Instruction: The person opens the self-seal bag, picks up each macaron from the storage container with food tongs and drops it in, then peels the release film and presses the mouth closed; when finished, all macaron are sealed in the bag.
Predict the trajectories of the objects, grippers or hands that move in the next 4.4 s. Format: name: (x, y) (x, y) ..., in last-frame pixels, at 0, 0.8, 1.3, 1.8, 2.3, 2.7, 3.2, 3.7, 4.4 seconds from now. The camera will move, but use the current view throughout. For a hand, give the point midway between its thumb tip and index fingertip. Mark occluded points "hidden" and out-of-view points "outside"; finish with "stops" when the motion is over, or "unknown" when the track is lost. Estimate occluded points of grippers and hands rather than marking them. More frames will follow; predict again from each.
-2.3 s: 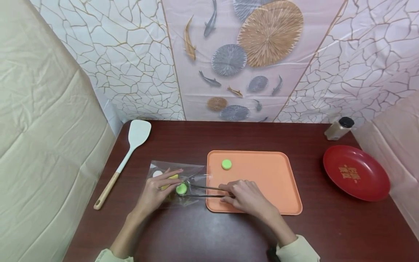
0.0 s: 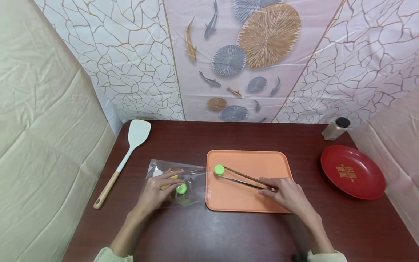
metal food tongs: (249, 180) (216, 183) (213, 182) (244, 187) (311, 177) (312, 182) (310, 186) stops
green macaron: (219, 170) (187, 177) (184, 175) (184, 175) (184, 175) (184, 175) (184, 175) (184, 175) hidden
left hand: (186, 182) (186, 182) (185, 182) (186, 182) (188, 182) (189, 183) (189, 184) (192, 178) (209, 165)
right hand: (261, 186) (228, 186) (225, 186) (259, 193) (319, 186) (322, 190) (318, 198) (300, 179) (196, 213)

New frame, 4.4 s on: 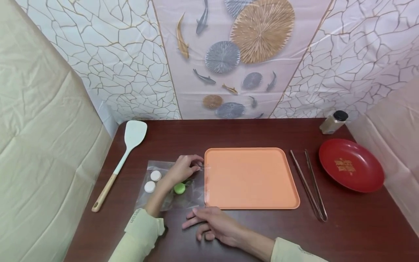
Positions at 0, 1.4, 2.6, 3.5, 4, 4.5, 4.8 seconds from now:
clear self-seal bag: (174, 186) (181, 183) (169, 169) (168, 174) (166, 179) (169, 179) (170, 179)
green macaron: (179, 188) (187, 184) (173, 176) (172, 180) (172, 181) stops
green macaron: hidden (175, 177) (158, 177) (158, 181) stops
left hand: (207, 164) (172, 157) (150, 153) (153, 153) (153, 154) (155, 157) (156, 158)
right hand: (194, 213) (211, 167) (199, 154) (178, 159) (152, 154) stops

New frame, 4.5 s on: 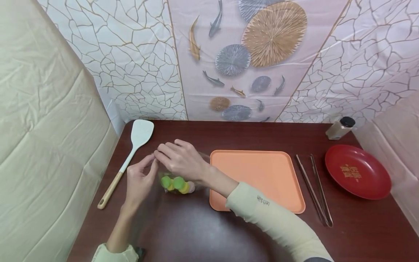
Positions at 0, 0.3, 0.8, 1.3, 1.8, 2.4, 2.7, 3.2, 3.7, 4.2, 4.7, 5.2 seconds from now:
clear self-seal bag: (177, 179) (177, 179) (177, 179) (177, 181) (178, 181) (179, 176) (179, 173) (181, 170) (181, 171) (181, 172) (182, 172) (183, 177)
thin clear release film strip: hidden hidden hidden hidden hidden (166, 152) (175, 146) (191, 141) (212, 142) (232, 146) (248, 153) (280, 198)
right hand: (162, 153) (163, 153) (164, 154) (166, 153) (168, 152) (172, 145) (181, 139) (203, 132) (231, 134) (260, 136) (284, 143) (299, 177)

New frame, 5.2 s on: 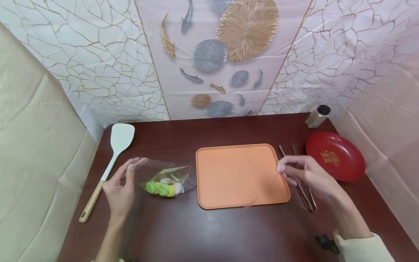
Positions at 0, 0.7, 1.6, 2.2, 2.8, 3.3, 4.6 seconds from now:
thin clear release film strip: (263, 191) (277, 181) stops
right hand: (281, 168) (281, 162) (214, 171) (184, 180) (193, 158) (192, 159) (168, 159)

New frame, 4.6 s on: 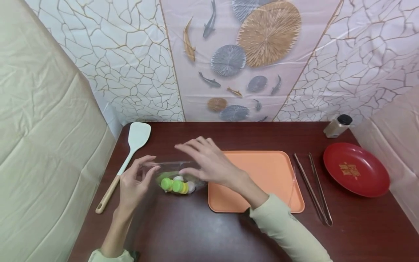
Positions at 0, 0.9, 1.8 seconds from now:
right hand: (183, 159) (189, 167) unknown

